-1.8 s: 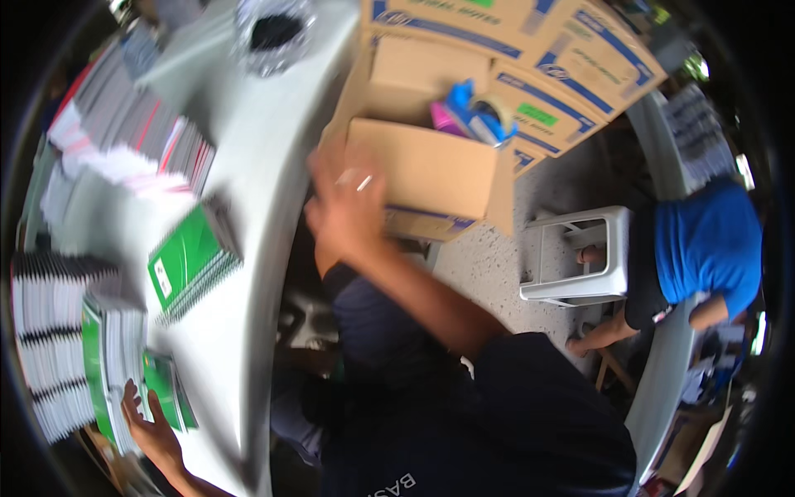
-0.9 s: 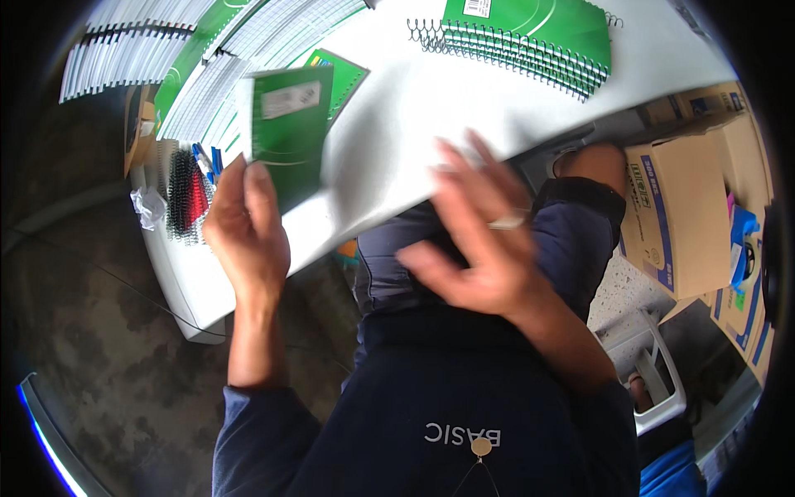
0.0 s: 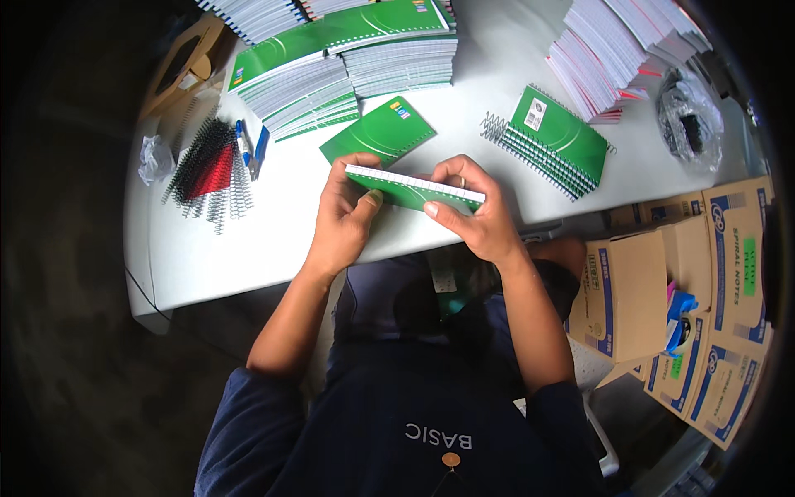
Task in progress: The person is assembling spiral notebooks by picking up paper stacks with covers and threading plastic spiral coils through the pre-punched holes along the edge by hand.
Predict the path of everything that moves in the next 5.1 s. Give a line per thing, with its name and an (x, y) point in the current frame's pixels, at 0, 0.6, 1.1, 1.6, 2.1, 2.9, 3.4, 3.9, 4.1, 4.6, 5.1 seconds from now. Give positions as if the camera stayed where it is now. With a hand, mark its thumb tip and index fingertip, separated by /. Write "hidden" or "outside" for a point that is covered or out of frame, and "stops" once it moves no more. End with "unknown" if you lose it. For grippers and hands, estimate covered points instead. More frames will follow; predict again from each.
green-covered notebook: (412, 190) (403, 195) (411, 188) (413, 185) (409, 185) (400, 197) (401, 207) (388, 223) (385, 222) (390, 253) (413, 248)
black spiral coil: hidden hidden (202, 194) (302, 208) (291, 212) (269, 202) (278, 194) (272, 190) (295, 185) (306, 229) (343, 213)
left hand: (380, 195)/(377, 162) (240, 156)/(225, 160) (218, 155)/(215, 160) (336, 171)/(336, 192) (334, 144)/(329, 184) (335, 172)/(344, 181) (332, 211)/(338, 186) (338, 221)/(336, 172) (381, 283)/(348, 199) (398, 265)/(344, 173) (423, 277)/(395, 182)
right hand: (428, 207)/(435, 184) (423, 204)/(408, 179) (429, 198)/(415, 174) (427, 192)/(416, 167) (425, 194)/(415, 171) (417, 209)/(402, 183) (410, 212)/(398, 189) (401, 228)/(386, 204) (397, 224)/(387, 202) (398, 242)/(376, 222) (397, 238)/(384, 211)

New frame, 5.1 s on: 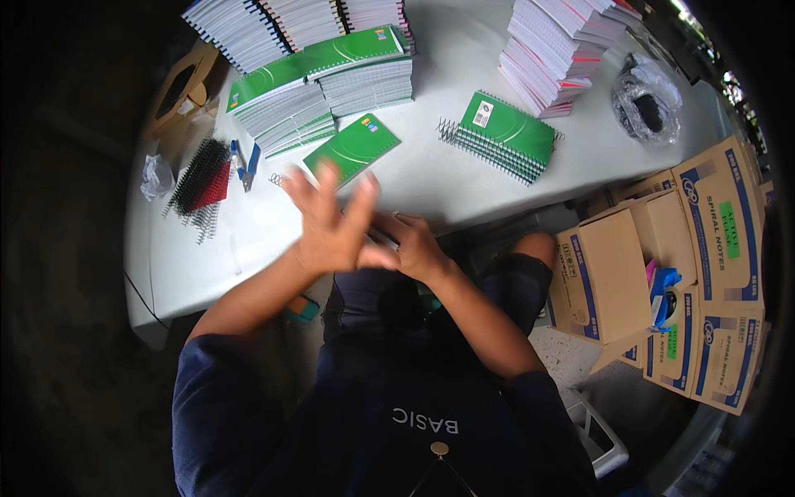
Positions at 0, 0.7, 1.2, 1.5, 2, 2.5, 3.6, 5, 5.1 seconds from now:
green-covered notebook: (383, 239) (393, 212) (456, 153) (496, 58) (508, 129) (473, 122) stops
green-covered notebook: (353, 148) (353, 148) (353, 148) (353, 148) (353, 148) (353, 148) (370, 235) (371, 187) (370, 185)
black spiral coil: (320, 203) (345, 197) (473, 128) (520, 58) (523, 115) (484, 104) stops
left hand: (395, 267)/(362, 182) (392, 225)/(401, 207) (410, 120)/(336, 61) (490, 92)/(491, 67) (462, 102)/(459, 107) (423, 111)/(425, 103) (341, 223)/(343, 185) (302, 184)/(306, 197) (302, 184)/(307, 197)
right hand: (371, 236)/(357, 211) (370, 219)/(371, 208) (482, 170)/(494, 151) (559, 145)/(571, 137) (548, 146)/(557, 146) (515, 134)/(518, 127) (387, 252)/(396, 248) (385, 193)/(376, 176) (385, 193)/(377, 175)

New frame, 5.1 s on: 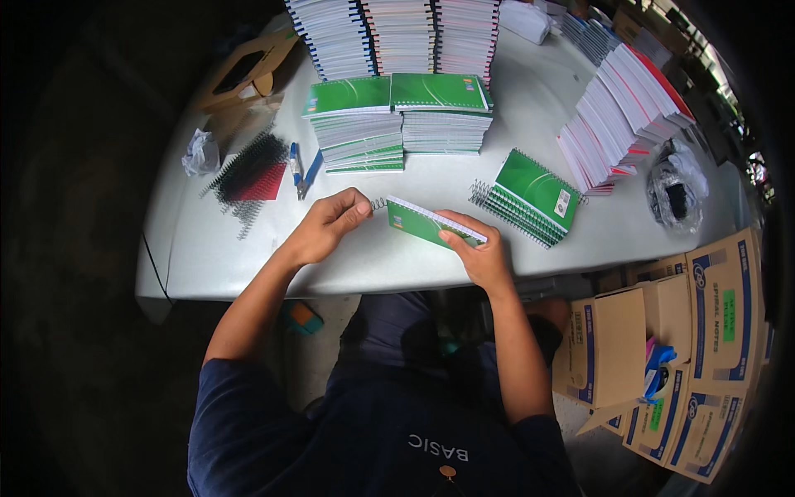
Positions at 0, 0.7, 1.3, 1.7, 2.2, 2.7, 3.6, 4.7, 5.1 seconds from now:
green-covered notebook: (432, 224) (432, 228) (418, 271) (434, 276) (434, 280) (437, 260) (575, 181) (541, 186) (540, 189)
black spiral coil: (339, 219) (345, 198) (342, 219) (373, 232) (388, 233) (414, 244) (568, 195) (536, 210) (526, 205)
left hand: (367, 205)/(366, 218) (388, 215)/(388, 196) (402, 312)/(385, 239) (411, 336)/(412, 261) (428, 322)/(418, 244) (438, 272)/(449, 251) (519, 184)/(528, 165) (512, 180)/(507, 177) (455, 114)/(452, 87)
right hand: (442, 234)/(437, 215) (440, 236)/(434, 220) (415, 269)/(411, 250) (419, 274)/(415, 252) (410, 277)/(410, 246) (413, 263)/(411, 247) (571, 216)/(576, 197) (526, 167)/(529, 164) (535, 153)/(552, 127)

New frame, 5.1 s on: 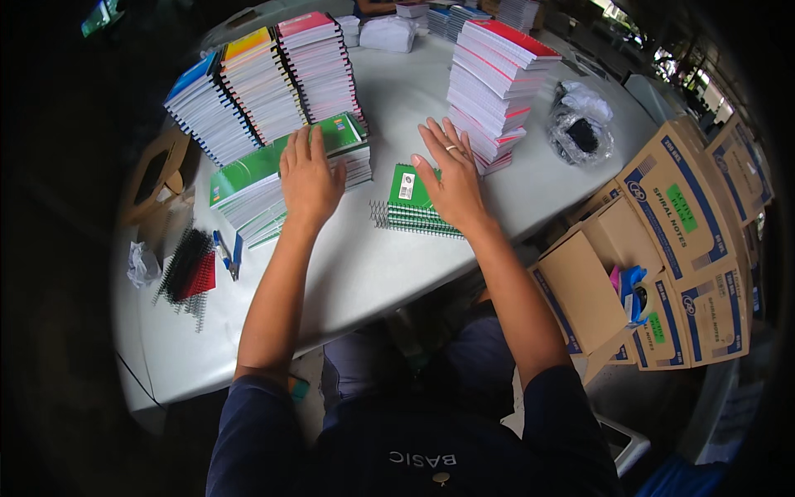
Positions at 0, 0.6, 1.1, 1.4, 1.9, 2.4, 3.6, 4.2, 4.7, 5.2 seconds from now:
green-covered notebook: (328, 134) (348, 260) (355, 267) (353, 262) (352, 258) (351, 257) (342, 305) (360, 315) (372, 289) (369, 280)
black spiral coil: hidden hidden hidden hidden (244, 276) (272, 279) (261, 289) (314, 293) (341, 274) (351, 267)
left hand: (337, 157)/(326, 134) (306, 258)/(304, 230) (325, 287)/(320, 262) (211, 273)/(200, 270) (256, 254)/(260, 264) (287, 250)/(294, 282) (341, 308)/(277, 253) (361, 304)/(281, 230) (387, 329)/(381, 285) (384, 289)/(389, 274)
right hand: (416, 163)/(423, 132) (363, 268)/(358, 252) (366, 268)/(359, 249) (364, 265)/(363, 248) (365, 262)/(352, 246) (362, 263)/(353, 247) (355, 306)/(339, 290) (358, 312)/(341, 290) (364, 296)/(357, 276) (363, 288)/(356, 279)

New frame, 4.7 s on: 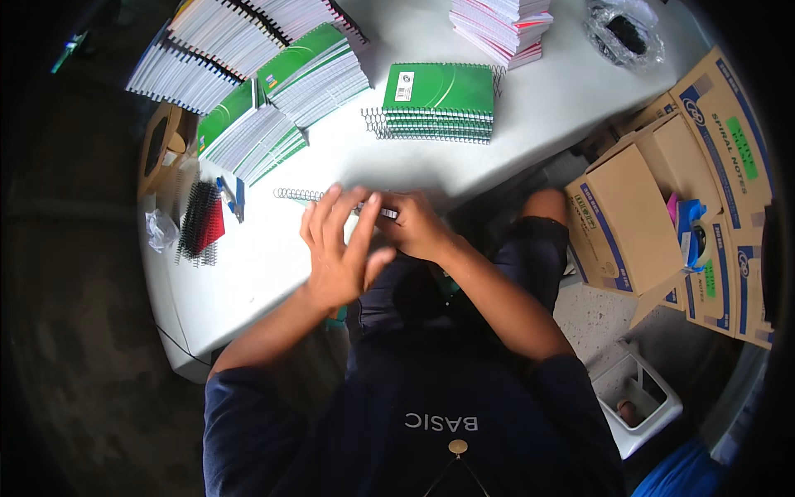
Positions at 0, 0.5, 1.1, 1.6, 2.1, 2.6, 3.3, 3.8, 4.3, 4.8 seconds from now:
green-covered notebook: (376, 211) (373, 201) (402, 107) (430, 78) (438, 79) (443, 85) stops
green-covered notebook: (299, 60) (299, 60) (299, 60) (299, 60) (299, 60) (299, 60) (359, 179) (369, 176) stops
black spiral coil: (332, 200) (337, 191) (419, 79) (436, 56) (444, 58) stops
black spiral coil: hidden hidden hidden hidden hidden hidden hidden hidden (225, 237) (268, 228)
left hand: (395, 258)/(380, 207) (382, 211)/(387, 193) (368, 119)/(347, 98) (385, 82)/(377, 89) (380, 87)/(382, 72) (330, 64)/(308, 44) (327, 193)/(318, 165) (211, 215)/(201, 214) (227, 207)/(219, 212) (261, 187)/(281, 214)
right hand: (369, 220)/(356, 198) (364, 211)/(357, 202) (445, 116)/(467, 84) (473, 86)/(489, 84) (479, 81)/(489, 70) (500, 95)/(523, 78) (373, 182)/(365, 162) (371, 181)/(354, 160) stops

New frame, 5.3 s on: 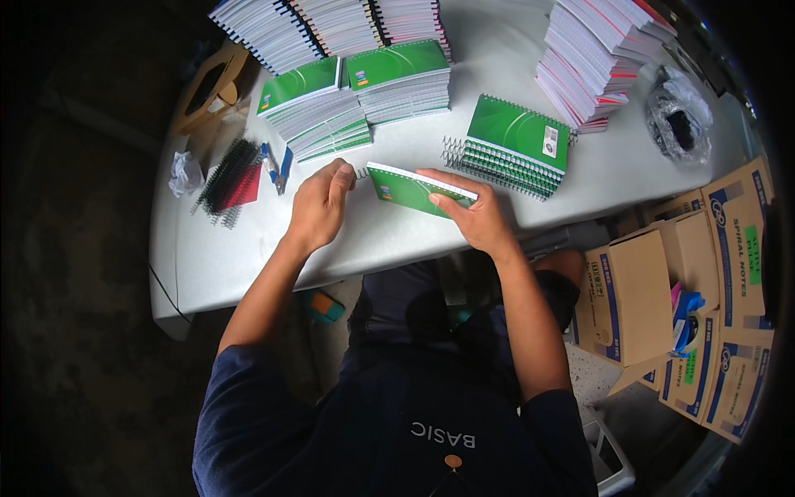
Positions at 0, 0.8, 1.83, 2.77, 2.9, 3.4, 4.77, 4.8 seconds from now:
green-covered notebook: (419, 189) (412, 205) (410, 237) (429, 229) (429, 227) (464, 182) (526, 134) (525, 134)
black spiral coil: (324, 194) (314, 181) (360, 204) (383, 209) (387, 206) (463, 169) (513, 155) (511, 155)
left hand: (347, 163)/(345, 184) (372, 199)/(370, 161) (415, 327)/(408, 253) (424, 229)/(433, 212) (432, 232)/(440, 217) (443, 170)/(443, 136) (463, 119)/(472, 123) (465, 118)/(472, 121)
right hand: (433, 197)/(419, 172) (429, 215)/(417, 190) (417, 240)/(402, 216) (405, 229)/(405, 217) (406, 227)/(407, 215) (485, 188)/(488, 170) (562, 162)/(570, 149) (561, 162)/(571, 150)

